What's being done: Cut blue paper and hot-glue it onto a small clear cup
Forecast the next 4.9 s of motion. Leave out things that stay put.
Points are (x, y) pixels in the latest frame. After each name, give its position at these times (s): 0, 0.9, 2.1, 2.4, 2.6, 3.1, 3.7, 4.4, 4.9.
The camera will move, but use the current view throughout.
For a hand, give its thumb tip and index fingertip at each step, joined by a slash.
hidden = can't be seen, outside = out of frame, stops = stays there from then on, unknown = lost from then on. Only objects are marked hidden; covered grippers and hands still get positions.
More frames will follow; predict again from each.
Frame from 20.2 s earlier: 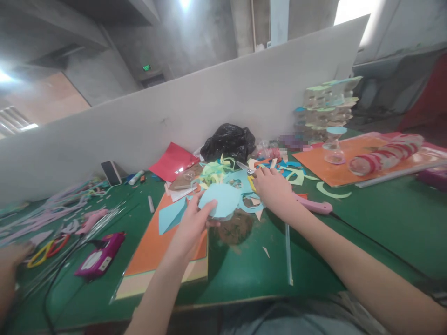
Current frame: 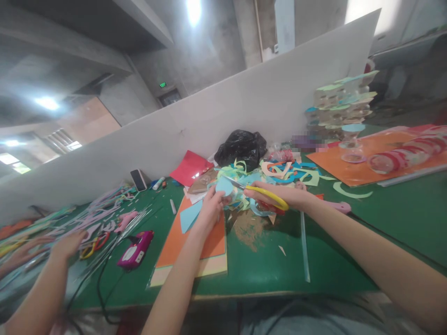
small clear cup with blue paper disc: (224, 189) (225, 191) (225, 192) (225, 192) (226, 191) (227, 190) (231, 193) stops
left hand: (227, 193)/(224, 190) (226, 194)/(224, 195) (226, 194)/(225, 190) (226, 193)/(226, 191) (227, 193)/(227, 192) (228, 191)/(228, 186) (220, 187)/(214, 177) (227, 164)/(229, 165) (224, 159)/(226, 158)

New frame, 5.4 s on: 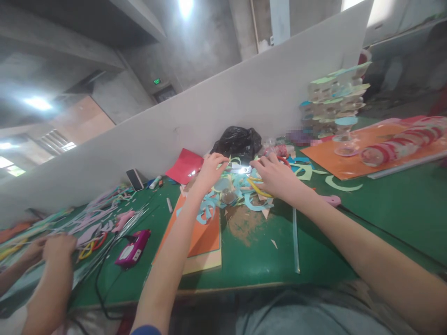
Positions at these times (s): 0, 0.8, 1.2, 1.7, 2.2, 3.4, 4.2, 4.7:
small clear cup with blue paper disc: (227, 191) (227, 191) (227, 191) (227, 191) (227, 191) (227, 191) (231, 186) (235, 163)
left hand: (225, 164)/(229, 164) (229, 166)/(232, 169) (231, 167)/(232, 170) (228, 165)/(228, 168) (213, 156)/(214, 161) (213, 175)/(215, 180) (218, 171)/(219, 179) (198, 166)/(203, 175)
right hand: (259, 179)/(255, 169) (260, 179)/(256, 169) (262, 179)/(256, 169) (259, 179)/(255, 167) (258, 177)/(258, 166) (258, 187)/(259, 176) (229, 192)/(228, 177) (227, 171)/(230, 158)

